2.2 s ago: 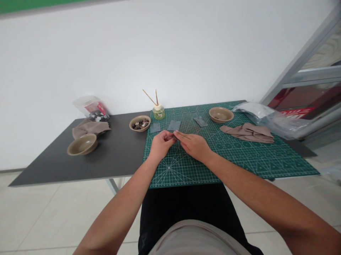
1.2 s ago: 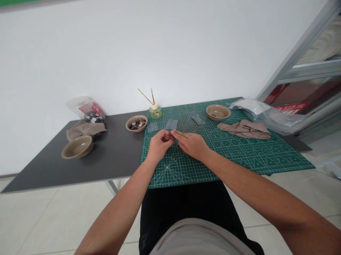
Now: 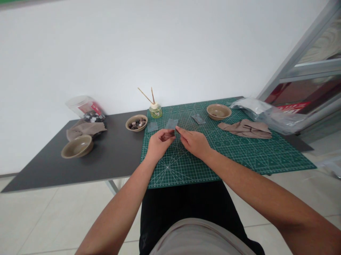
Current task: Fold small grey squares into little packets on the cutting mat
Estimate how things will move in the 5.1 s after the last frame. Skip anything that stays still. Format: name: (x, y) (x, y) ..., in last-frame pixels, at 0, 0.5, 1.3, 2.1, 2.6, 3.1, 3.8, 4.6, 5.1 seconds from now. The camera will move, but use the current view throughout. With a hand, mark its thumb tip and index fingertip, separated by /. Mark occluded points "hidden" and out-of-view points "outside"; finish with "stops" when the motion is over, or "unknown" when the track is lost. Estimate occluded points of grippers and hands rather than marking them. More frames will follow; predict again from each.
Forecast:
small translucent grey packet: (170, 135) (171, 136) (172, 136) (173, 136) (180, 133) (181, 134) (180, 135) stops
right hand: (182, 137)/(176, 127) (179, 140)/(171, 132) (179, 140)/(171, 133) (180, 139)/(173, 131) (182, 135)/(177, 129) (183, 133)/(181, 129) (180, 136)/(177, 134) (178, 138)/(175, 136) (178, 138)/(177, 137)

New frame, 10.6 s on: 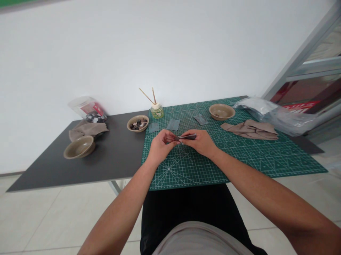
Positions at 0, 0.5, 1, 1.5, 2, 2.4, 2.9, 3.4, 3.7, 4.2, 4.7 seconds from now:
left hand: (179, 142)/(174, 138) (179, 142)/(173, 137) (180, 142)/(173, 138) (180, 143)/(173, 138) (179, 144)/(173, 138) (179, 145)/(174, 140) (179, 144)/(174, 140) (179, 145)/(174, 140) (179, 144)/(174, 139) (171, 135)/(171, 132) (174, 139)/(173, 135)
right hand: (180, 140)/(180, 139) (180, 140)/(181, 139) (180, 140)/(181, 139) (180, 141)/(180, 139) (180, 142)/(180, 139) (180, 142)/(179, 140) (180, 143)/(179, 140) (180, 143)/(180, 140) (180, 142)/(180, 139) (183, 137)/(182, 130) (183, 135)/(181, 129)

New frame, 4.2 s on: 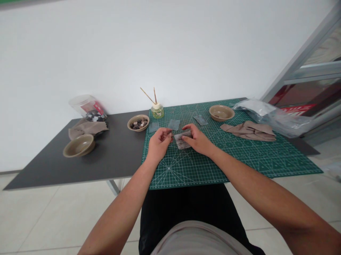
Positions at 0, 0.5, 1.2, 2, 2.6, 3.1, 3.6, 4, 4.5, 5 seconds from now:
left hand: (172, 134)/(171, 132) (175, 139)/(173, 135) (177, 142)/(176, 139) (174, 141)/(175, 140) (179, 145)/(179, 140) (181, 147)/(180, 139) (182, 147)/(179, 140) (181, 148)/(179, 140) stops
right hand: (183, 137)/(183, 130) (183, 135)/(181, 129) (180, 139)/(177, 137) (185, 137)/(183, 135) (183, 143)/(180, 140) (183, 145)/(183, 144) (183, 146)/(185, 146) (182, 146)/(184, 146) (183, 145)/(185, 146) (183, 143)/(186, 144)

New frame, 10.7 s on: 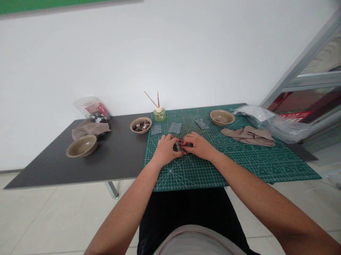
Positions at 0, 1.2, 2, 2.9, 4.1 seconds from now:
left hand: (185, 153)/(181, 143) (185, 153)/(181, 142) (184, 153)/(181, 142) (185, 153)/(181, 142) (181, 146)/(182, 140)
right hand: (183, 148)/(185, 149) (184, 147)/(186, 147) (182, 149)/(182, 149) (185, 145)/(187, 145) (184, 142)/(185, 135)

